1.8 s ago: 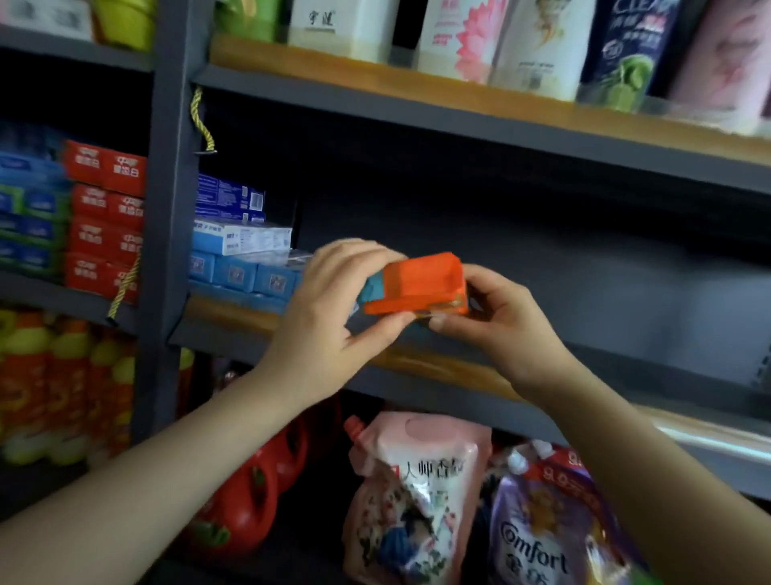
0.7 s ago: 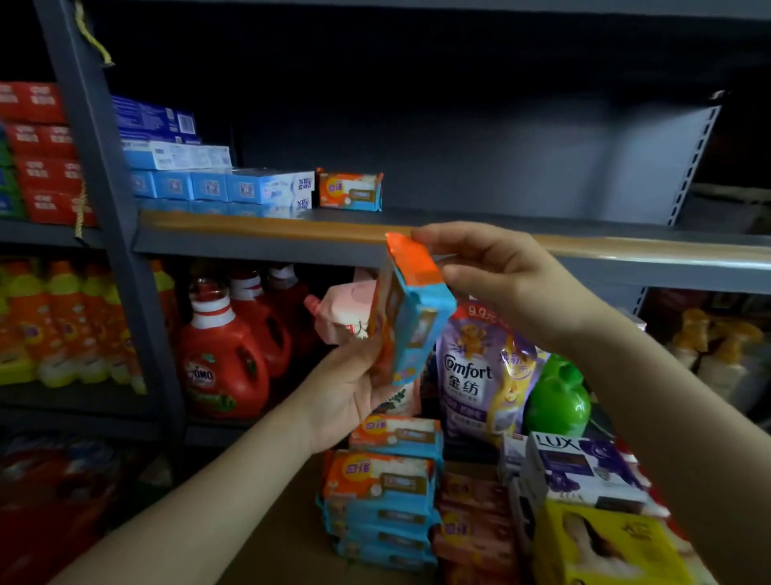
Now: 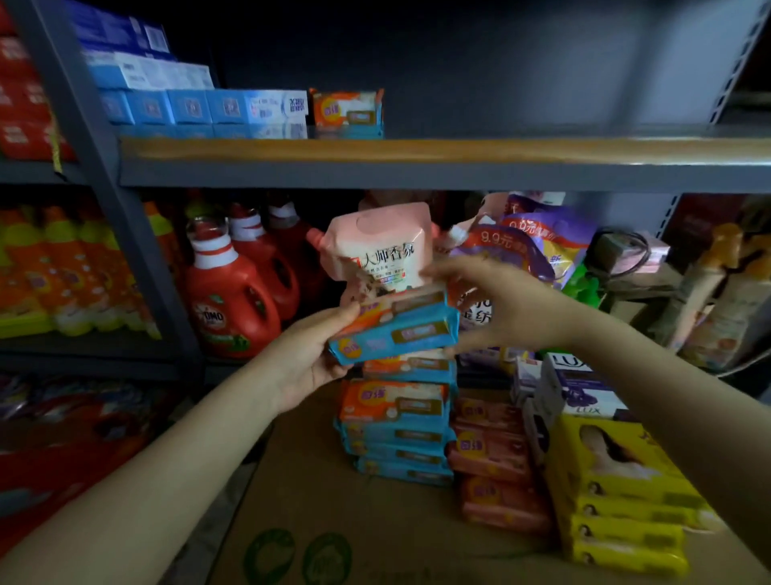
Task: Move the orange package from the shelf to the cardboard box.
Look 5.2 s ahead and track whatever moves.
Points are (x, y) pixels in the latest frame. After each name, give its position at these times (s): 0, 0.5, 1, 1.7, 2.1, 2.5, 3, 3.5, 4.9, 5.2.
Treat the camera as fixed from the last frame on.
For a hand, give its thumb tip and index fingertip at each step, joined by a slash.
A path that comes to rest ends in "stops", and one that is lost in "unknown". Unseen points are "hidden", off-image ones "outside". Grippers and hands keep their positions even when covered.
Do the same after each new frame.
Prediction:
orange and blue soap package: (395, 323) (401, 353) (391, 346) stops
orange and blue soap package: (347, 112) (347, 112) (347, 112) (334, 107) (344, 114) (350, 114) (327, 55) (369, 106) (393, 328) (389, 378)
left hand: (362, 308)/(375, 318) (382, 335)/(372, 338) (327, 208)/(327, 196) (274, 98)/(267, 111) (276, 100)/(272, 114) (273, 102)/(272, 116) (294, 74)/(261, 28) (346, 106)/(329, 51) (354, 311)/(363, 305) (362, 359)/(357, 341)
right hand: (441, 345)/(419, 273) (448, 313)/(423, 311) (398, 219)/(387, 210) (346, 91)/(355, 72) (352, 115)/(350, 85) (354, 110)/(363, 97) (348, 77)/(344, 34) (399, 139)/(408, 95) (416, 315)/(419, 306) (408, 383)/(414, 351)

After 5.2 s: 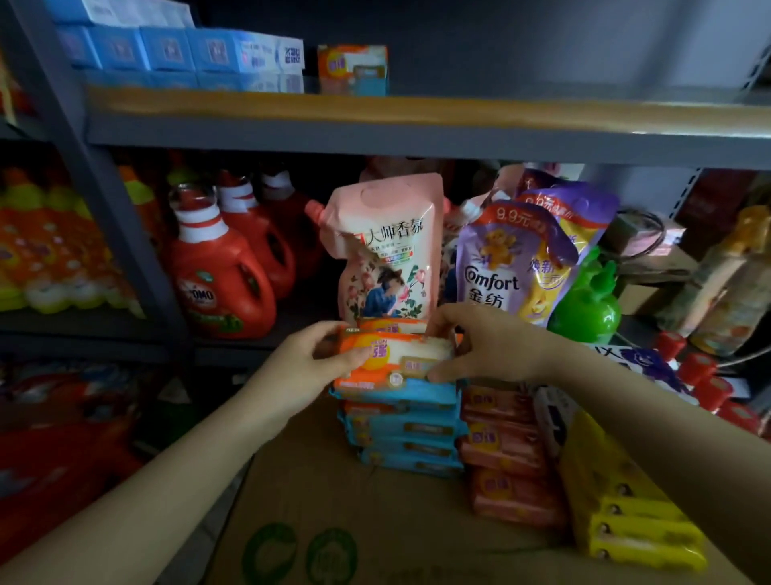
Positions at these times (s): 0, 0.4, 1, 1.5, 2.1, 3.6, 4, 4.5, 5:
orange and blue soap package: (395, 365) (396, 383) (400, 389) (415, 385) stops
orange and blue soap package: (353, 68) (353, 68) (353, 68) (353, 68) (353, 68) (352, 36) (376, 75) (387, 192) (401, 253)
left hand: (370, 348)/(363, 326) (374, 376)/(369, 336) (383, 390)/(358, 328) (387, 407)/(368, 315) (311, 92)/(299, 49) (287, 23)/outside (331, 51)/outside (345, 188)/(341, 159) (364, 224)/(382, 252)
right hand: (420, 374)/(425, 338) (421, 384)/(423, 350) (407, 424)/(392, 351) (419, 333)/(418, 315) (382, 85)/(378, 90) (351, 36)/outside (394, 89)/(407, 10) (433, 193)/(433, 126) (419, 166)/(414, 173)

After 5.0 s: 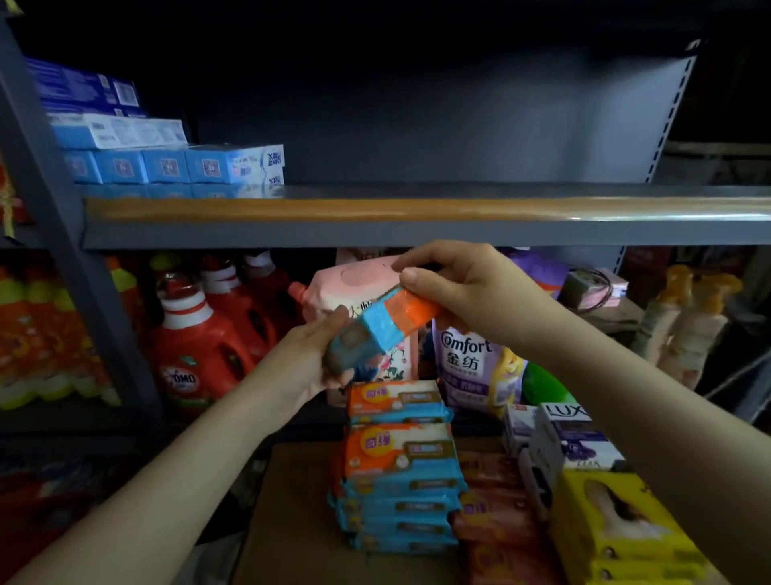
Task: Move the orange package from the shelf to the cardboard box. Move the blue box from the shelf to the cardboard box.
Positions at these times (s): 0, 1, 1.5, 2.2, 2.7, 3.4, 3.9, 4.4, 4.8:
orange and blue soap package: (381, 326) (405, 401) (398, 412) stops
blue and white toothpaste box: (234, 163) (234, 163) (234, 163) (237, 164) (252, 178) (334, 247) (396, 309) (401, 322) (416, 334)
left hand: (347, 308)/(364, 332) (371, 417)/(373, 382) (269, 314)/(263, 273) (215, 271)/(192, 200) (224, 269)/(194, 193) (318, 232)/(312, 214) (395, 313)/(375, 283) (387, 311)/(387, 300) (383, 320)/(396, 315)
right hand: (394, 269)/(390, 271) (425, 431)/(407, 362) (360, 293)/(354, 287) (214, 164)/(214, 141) (247, 161)/(266, 168) (381, 301)/(389, 268) (426, 374)/(441, 327) (440, 379)/(464, 328) (431, 380)/(454, 315)

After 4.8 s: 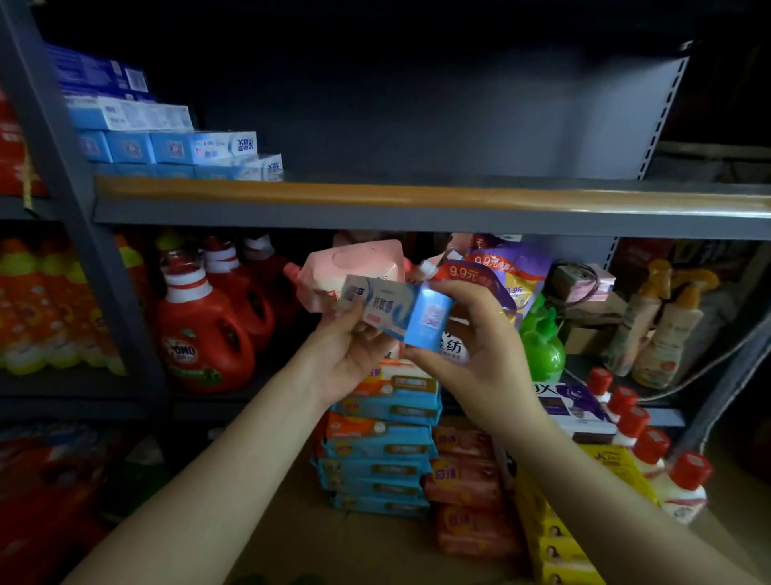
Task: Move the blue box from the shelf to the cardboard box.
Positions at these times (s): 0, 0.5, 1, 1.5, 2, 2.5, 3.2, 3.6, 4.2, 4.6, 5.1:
blue and white toothpaste box: (395, 310) (371, 308) (383, 335) (261, 490) (288, 439) stops
blue and white toothpaste box: (241, 170) (241, 170) (241, 170) (241, 170) (241, 170) (241, 170) (244, 141) (175, 184) (224, 257) (204, 313) (222, 391)
left hand: (367, 298)/(382, 295) (380, 329)/(368, 282) (396, 349)/(376, 297) (291, 467)/(262, 461) (232, 318)/(219, 282) (189, 240)/(188, 171) (209, 246)/(207, 192) (157, 197)/(210, 195) (226, 276)/(243, 252) (222, 335)/(232, 290) (256, 357)/(271, 364)
right hand: (402, 346)/(424, 289) (426, 397)/(405, 361) (396, 384)/(403, 350) (343, 371)/(345, 375) (287, 281)/(286, 288) (206, 175)/(221, 162) (265, 138)/(290, 153) (273, 239)/(264, 240) (278, 335)/(306, 301) (270, 343)/(285, 301) (297, 340)/(297, 344)

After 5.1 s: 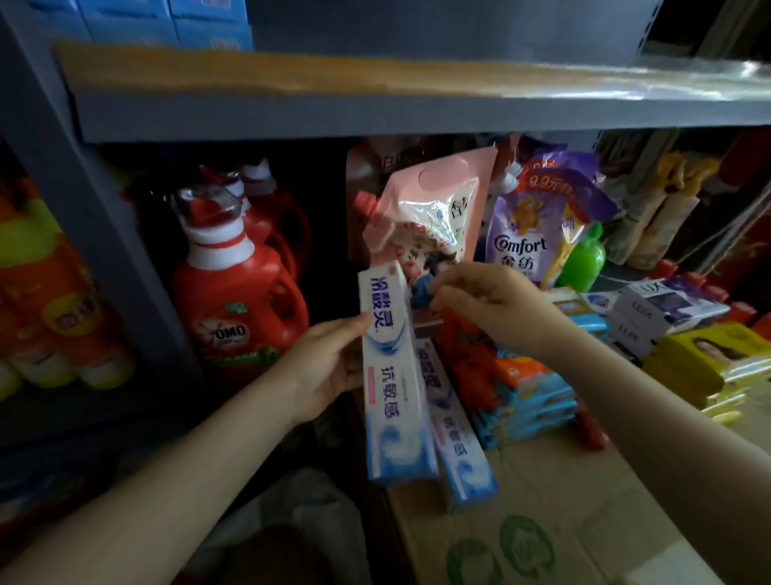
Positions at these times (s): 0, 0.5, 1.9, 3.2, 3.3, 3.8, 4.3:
blue and white toothpaste box: (395, 372) (451, 413) (446, 334) stops
blue and white toothpaste box: (208, 10) hidden outside (465, 150) (465, 151) hidden hidden
left hand: (375, 319)/(390, 324) (424, 363)/(416, 373) (242, 153)/(200, 38) (465, 89)/(432, 68) (442, 56)/(437, 67) unknown
right hand: (438, 288)/(428, 292) (450, 301)/(440, 300) outside (463, 97)/(433, 71) (482, 80)/(440, 80) unknown

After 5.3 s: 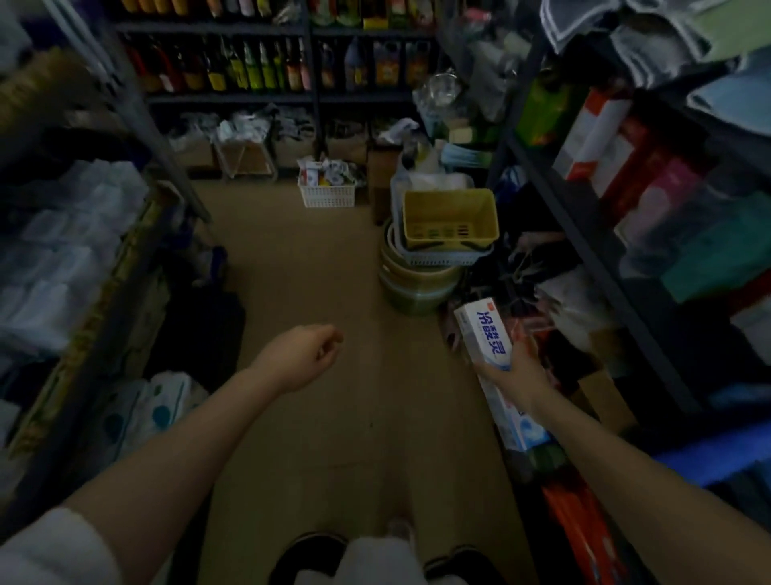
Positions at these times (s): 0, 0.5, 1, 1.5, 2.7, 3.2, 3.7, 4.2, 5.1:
blue and white toothpaste box: (501, 374) (439, 213) (465, 219) (437, 227) hidden hidden hidden hidden hidden
left hand: (338, 345)/(342, 334) (332, 199)/(335, 197) (426, 137)/(432, 134) (418, 170)/(424, 168) (442, 336)/(453, 353) outside unknown
right hand: (472, 362)/(492, 350) (422, 205)/(438, 202) (462, 205)/(470, 216) (438, 223)/(438, 232) (333, 403)/(328, 419) outside unknown

